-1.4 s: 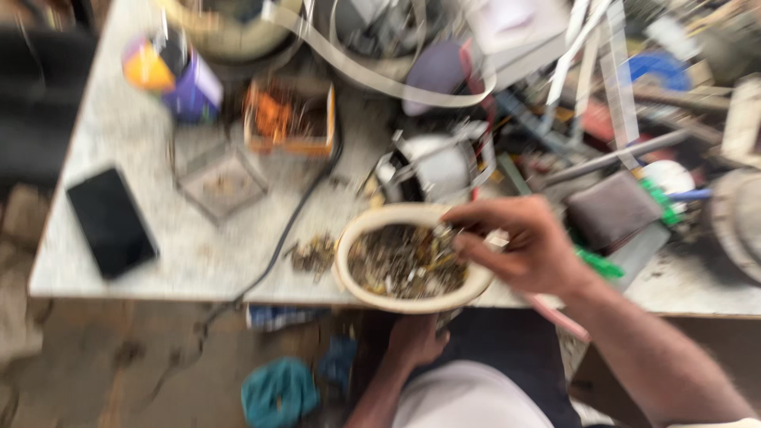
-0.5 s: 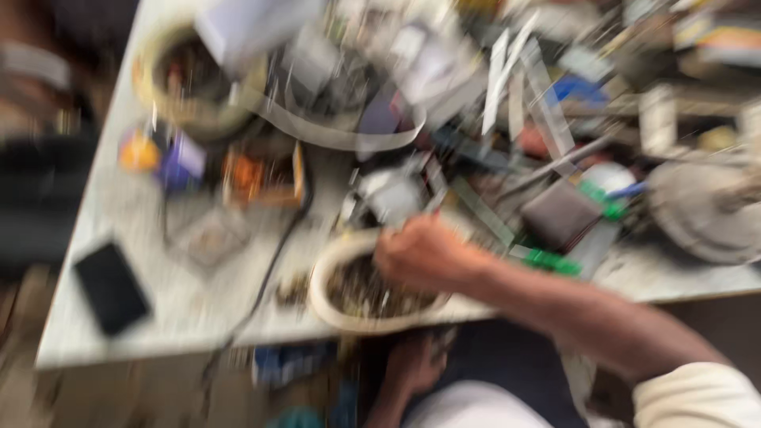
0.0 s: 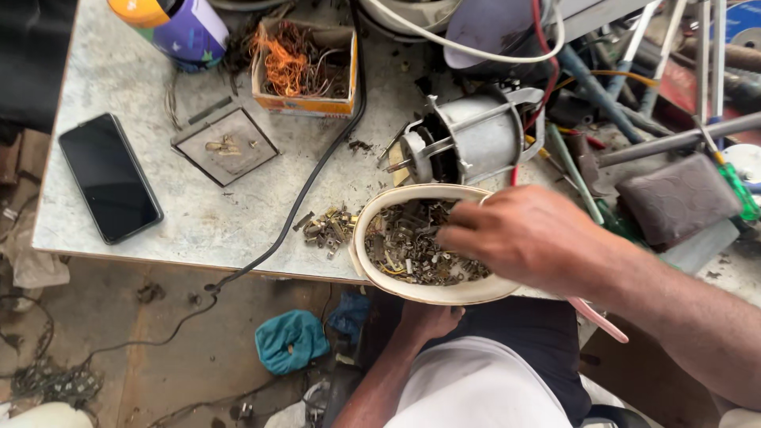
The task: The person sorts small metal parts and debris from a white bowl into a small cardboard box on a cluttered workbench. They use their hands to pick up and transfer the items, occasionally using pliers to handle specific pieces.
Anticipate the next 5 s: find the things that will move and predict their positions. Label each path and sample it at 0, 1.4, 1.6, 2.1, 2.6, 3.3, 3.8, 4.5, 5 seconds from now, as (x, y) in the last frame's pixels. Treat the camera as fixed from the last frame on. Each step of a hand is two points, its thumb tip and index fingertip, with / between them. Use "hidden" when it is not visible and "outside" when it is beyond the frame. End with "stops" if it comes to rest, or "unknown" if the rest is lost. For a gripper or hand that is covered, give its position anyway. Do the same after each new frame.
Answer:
white oval bowl of metal scraps: (438, 244) (444, 245) (450, 248) (447, 249) (438, 222) stops
small brass contact piece: hidden hidden hidden hidden (447, 241) (396, 207) (315, 166) (228, 123) (227, 122)
left hand: (463, 311)/(463, 280) (472, 299)/(470, 276) (469, 299)/(468, 276) (469, 296)/(467, 273) (469, 292)/(468, 269) (474, 307)/(464, 294) (477, 307)/(468, 294) stops
right hand: (473, 243)/(454, 237) (439, 267)/(433, 260) (445, 258)/(442, 252) (438, 278)/(431, 257) (463, 246)/(449, 234) (398, 214)/(402, 207) (247, 85)/(260, 97) (249, 115)/(244, 122) (250, 116)/(239, 124)

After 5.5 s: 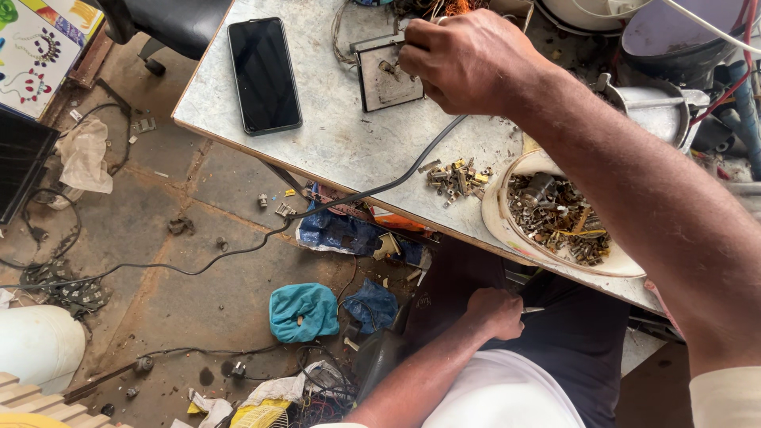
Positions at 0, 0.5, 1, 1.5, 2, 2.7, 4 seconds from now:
white oval bowl of metal scraps: (564, 215) (564, 215) (564, 215) (564, 215) (564, 215) (564, 215) (554, 244)
long-nose metal pliers: (528, 310) (529, 309) (530, 309) (510, 326) (507, 327) (509, 325) hidden
small metal terminal piece: hidden (421, 74) (604, 274) (611, 367) (616, 359) hidden hidden
left hand: (511, 325)/(504, 318) (514, 323)/(506, 316) (515, 326)/(504, 316) (504, 341)/(495, 321) (501, 344)/(492, 320) (501, 342)/(491, 322) (516, 329)/(524, 311)
right hand: (424, 60)/(425, 61) (433, 66)/(432, 62) (631, 276)/(631, 258) (638, 377)/(620, 369) (636, 354)/(616, 362) (707, 312)/(726, 307) (576, 260)/(566, 249)

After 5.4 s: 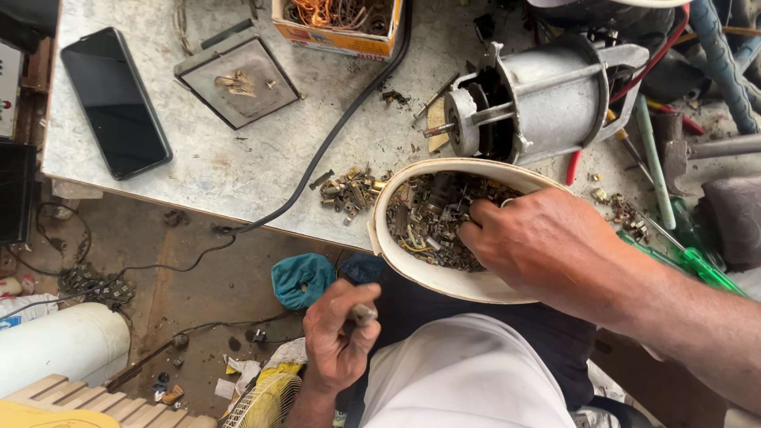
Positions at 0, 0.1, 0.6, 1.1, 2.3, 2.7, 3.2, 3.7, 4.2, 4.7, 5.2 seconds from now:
white oval bowl of metal scraps: (473, 231) (472, 232) (474, 237) (473, 240) (480, 241) (481, 243) (480, 242) (482, 243) (485, 244) (481, 237) (465, 231)
long-nose metal pliers: (360, 315) (348, 305) (322, 280) (323, 289) (321, 293) (322, 293) (320, 293) (320, 292) (321, 294) (321, 284) (316, 268)
left hand: (378, 322)/(374, 288) (362, 313)/(363, 273) (362, 259)/(347, 265) (363, 256)/(347, 274) (363, 257)/(347, 276) (365, 258)/(348, 276) (363, 259)/(347, 277) (364, 259)/(347, 277) (365, 260)/(347, 278) (361, 256)/(348, 275) (356, 249)/(337, 269)
right hand: (502, 243)/(492, 232) (509, 241)/(497, 230) (493, 254)/(479, 241) (492, 244)/(476, 237) (449, 281)/(453, 264) (457, 272)/(456, 264) (462, 266)/(449, 250) (470, 257)/(468, 250) (463, 266)/(455, 251) (454, 257)/(454, 242) (467, 237)/(453, 227)

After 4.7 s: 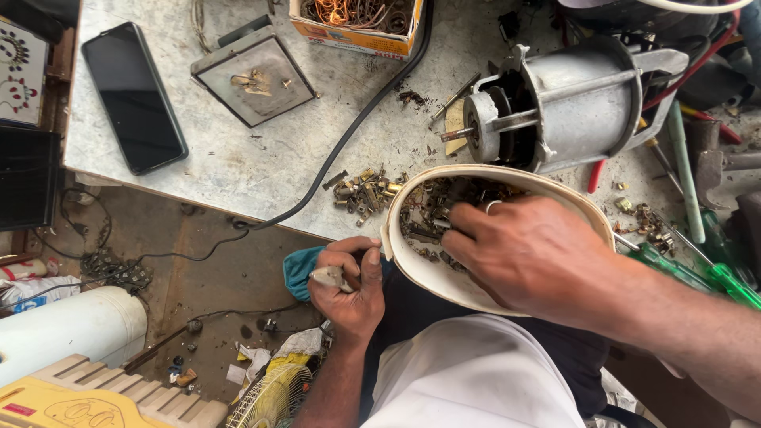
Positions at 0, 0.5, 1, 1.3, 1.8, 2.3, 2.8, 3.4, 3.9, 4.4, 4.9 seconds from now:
white oval bowl of metal scraps: (497, 240) (482, 234) (482, 234) (482, 234) (482, 234) (482, 234) (496, 224) (506, 231) (499, 235) stops
long-nose metal pliers: (332, 278) (327, 262) (336, 259) (345, 260) (355, 254) (351, 261) (345, 267) (346, 279) (345, 287) (343, 294) (339, 301)
small silvery metal piece: hidden (463, 240) (436, 224) (403, 175) (364, 119) hidden hidden hidden hidden hidden hidden
left hand: (373, 252)/(359, 271) (368, 245)/(348, 264) (368, 242)/(355, 257) (369, 245)/(362, 253) (373, 243)/(368, 242) (376, 242)/(370, 240) (377, 242)/(360, 259) (382, 247)/(362, 265) stops
right hand: (468, 259)/(469, 243) (485, 241)/(471, 230) (455, 217)/(441, 205) (313, 86)/(313, 89) (353, 132)/(355, 129) (387, 178)/(365, 168) (495, 223)/(465, 195) (489, 224)/(490, 226) (541, 229)/(524, 195) (552, 225)/(530, 192) (543, 251)/(514, 217)

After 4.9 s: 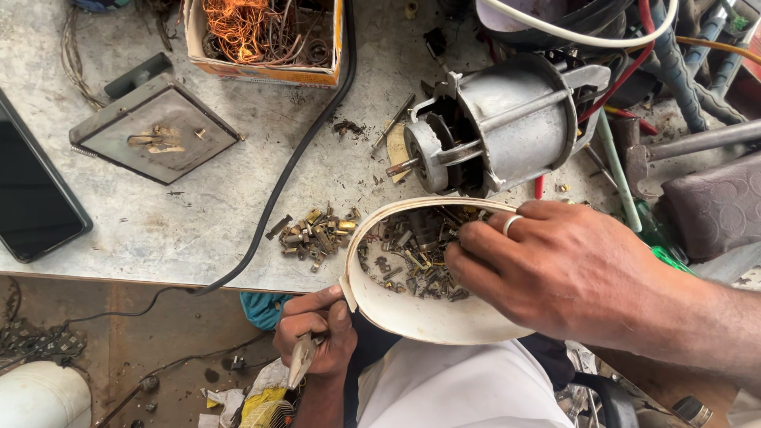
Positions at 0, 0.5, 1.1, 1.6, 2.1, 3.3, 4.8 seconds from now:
white oval bowl of metal scraps: (449, 270) (449, 273) (456, 274) (453, 271) (458, 298) stops
long-nose metal pliers: (302, 358) (306, 362) (307, 363) (306, 359) (303, 337) (338, 376) (230, 349)
small brass fitting: hidden hidden hidden hidden (494, 322) (426, 377) (320, 179)
left hand: (341, 301)/(321, 318) (340, 300)/(318, 320) (342, 303)/(319, 320) (341, 300)/(320, 319) (337, 293)/(316, 314) (404, 395)/(384, 363) (270, 340)/(277, 331)
right hand: (497, 277)/(465, 247) (498, 302)/(494, 288) (506, 307)/(512, 297) (500, 311)/(513, 306) (514, 324)/(497, 302) (453, 390)/(438, 359) (327, 198)/(313, 194)

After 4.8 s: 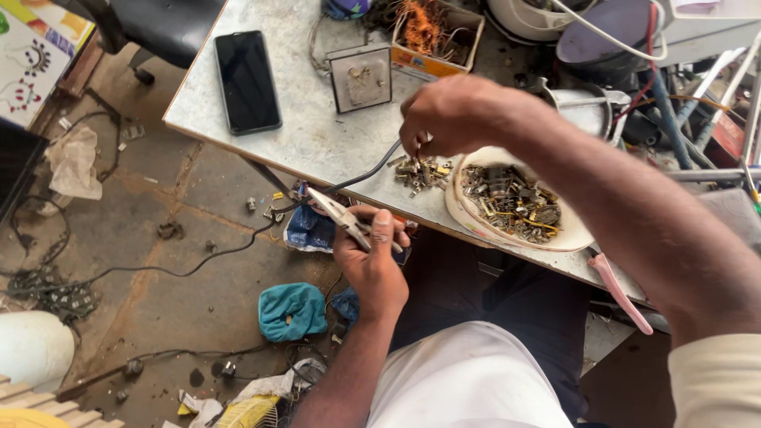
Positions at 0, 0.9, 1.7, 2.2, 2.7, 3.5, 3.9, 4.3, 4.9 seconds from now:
white oval bowl of metal scraps: (520, 200) (520, 200) (520, 200) (520, 200) (520, 200) (514, 214) (519, 214) stops
long-nose metal pliers: (347, 221) (527, 316) (638, 289) (625, 272) (608, 265) (609, 246) (609, 235) stops
left hand: (385, 212)/(385, 215) (544, 332)/(543, 318) (587, 385)/(577, 387) unknown
right hand: (423, 152)/(412, 151) (489, 366)/(497, 317) (635, 303)/(643, 294) (638, 298)/(641, 294) (612, 299)/(628, 281) (518, 233)/(502, 229) (509, 234)/(498, 229) (526, 229)/(505, 223) (509, 234)/(500, 225)

